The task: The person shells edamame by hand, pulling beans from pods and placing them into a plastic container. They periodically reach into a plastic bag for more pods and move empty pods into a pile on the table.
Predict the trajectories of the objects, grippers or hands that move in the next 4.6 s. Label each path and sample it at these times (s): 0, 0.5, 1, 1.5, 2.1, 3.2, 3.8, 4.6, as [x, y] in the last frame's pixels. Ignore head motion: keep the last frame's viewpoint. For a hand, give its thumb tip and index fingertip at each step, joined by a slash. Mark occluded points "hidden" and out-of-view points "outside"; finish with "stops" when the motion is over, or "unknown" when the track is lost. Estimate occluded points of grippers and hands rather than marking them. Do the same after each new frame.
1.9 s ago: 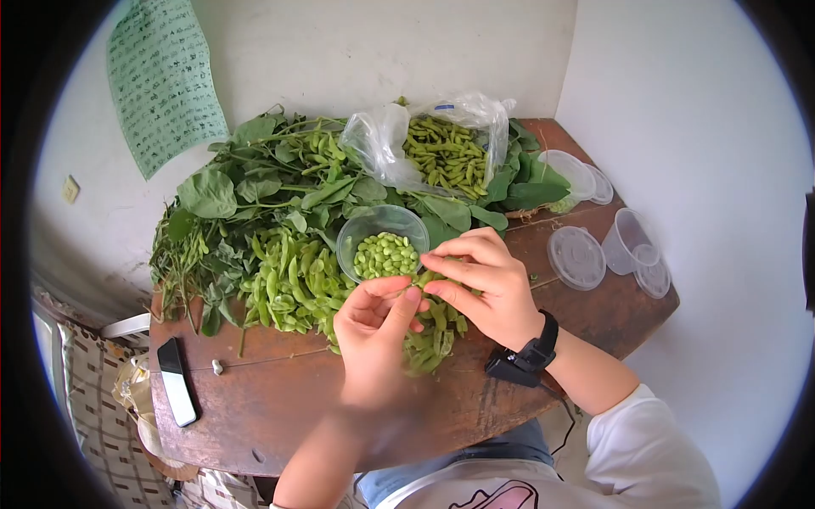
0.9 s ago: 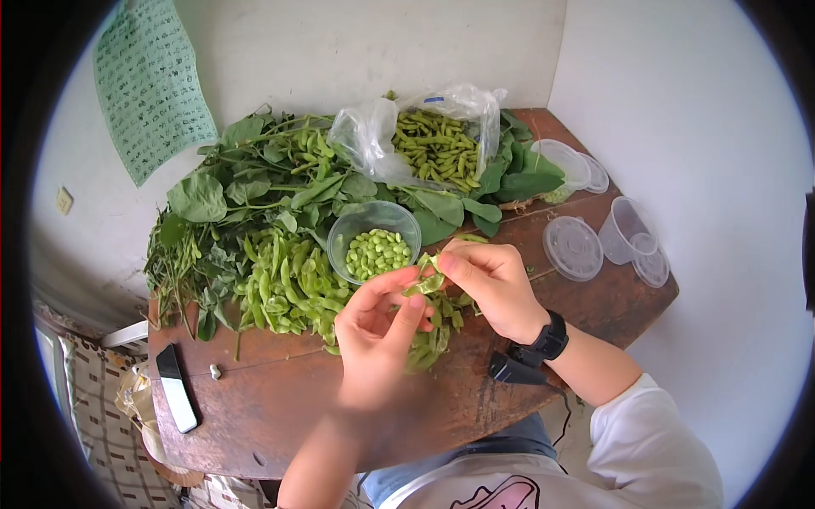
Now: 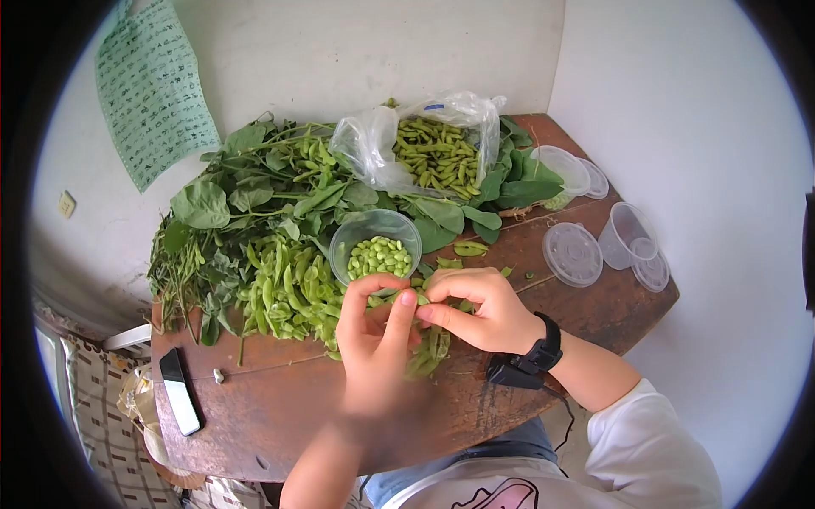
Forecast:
green edamame pod: [422, 299] [427, 291] [419, 298] [453, 250] hidden hidden hidden hidden
green edamame pod: hidden hidden hidden hidden hidden hidden [411, 279] [426, 295]
left hand: [406, 293]/[403, 291] [425, 300]/[422, 273] [406, 293]/[424, 287] [350, 265]/[338, 242] [350, 275]/[393, 304] [329, 281]/[382, 302] [401, 290]/[400, 273] [414, 302]/[416, 293]
right hand: [426, 316]/[425, 311] [434, 301]/[447, 302] [431, 307]/[433, 301] [456, 256]/[471, 266] [455, 226]/[474, 257] [433, 152]/[443, 159] [430, 283]/[423, 276] [443, 298]/[438, 285]

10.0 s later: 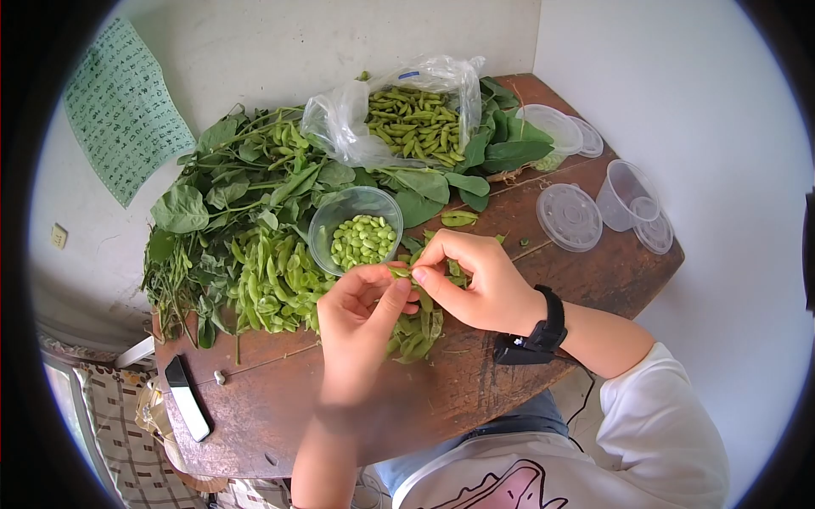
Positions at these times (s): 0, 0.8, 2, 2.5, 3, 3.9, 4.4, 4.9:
green edamame pod: [401, 272] [398, 263] [394, 257] [397, 290] hidden hidden hidden hidden
left hand: [402, 282]/[400, 271] [395, 279]/[385, 264] [400, 275]/[399, 277] [389, 286]/[396, 303] [417, 298]/[414, 310] [418, 295]/[416, 310] [422, 297]/[415, 308] [423, 286]/[422, 300]
right hand: [421, 276]/[424, 274] [416, 279]/[410, 264] [420, 271]/[408, 260] [419, 292]/[402, 281] [443, 270]/[455, 255] [350, 227]/[349, 225] [349, 210]/[350, 207] [457, 236]/[451, 224]

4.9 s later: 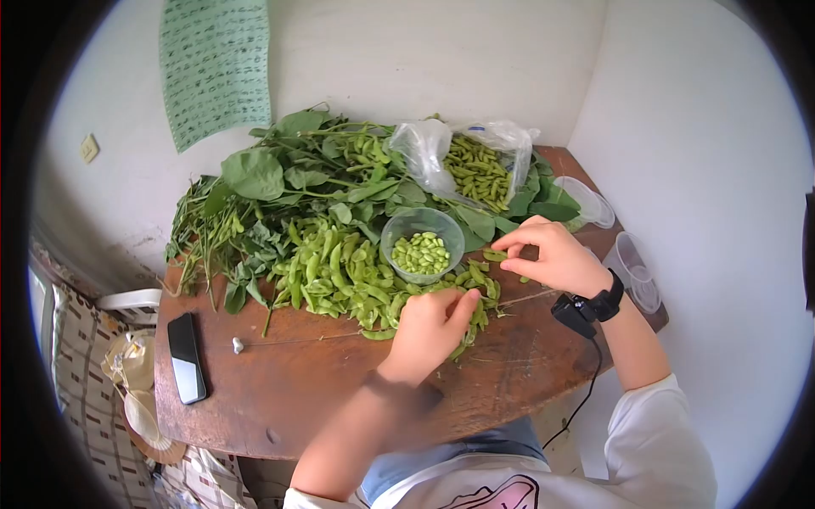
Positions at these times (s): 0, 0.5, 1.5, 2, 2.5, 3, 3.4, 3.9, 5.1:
green edamame pod: hidden hidden [463, 273] [472, 281] [469, 284] [478, 273] [474, 286] [473, 293] [476, 298]
left hand: [473, 295]/[464, 310] [467, 284]/[466, 303] [458, 287]/[445, 269] [464, 292]/[462, 275] [460, 295]/[456, 271] [462, 291]/[449, 265] [470, 292]/[464, 280] [466, 301]/[463, 293] [467, 301]/[470, 288]
right hand: [506, 262]/[502, 252] [496, 167]/[497, 168] [484, 276]/[478, 268] [485, 287]/[485, 275] [486, 287]/[486, 278] [492, 276]/[496, 267] [486, 293]/[486, 284] [482, 300]/[490, 293] [488, 300]/[470, 297]

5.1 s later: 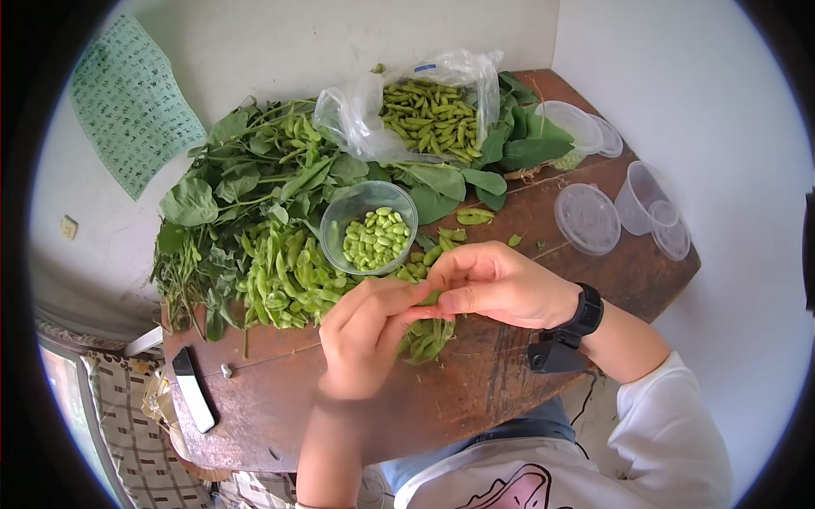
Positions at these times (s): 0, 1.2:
green edamame pod: [430, 298] [419, 283]
left hand: [421, 302]/[418, 288] [395, 281]/[417, 275]

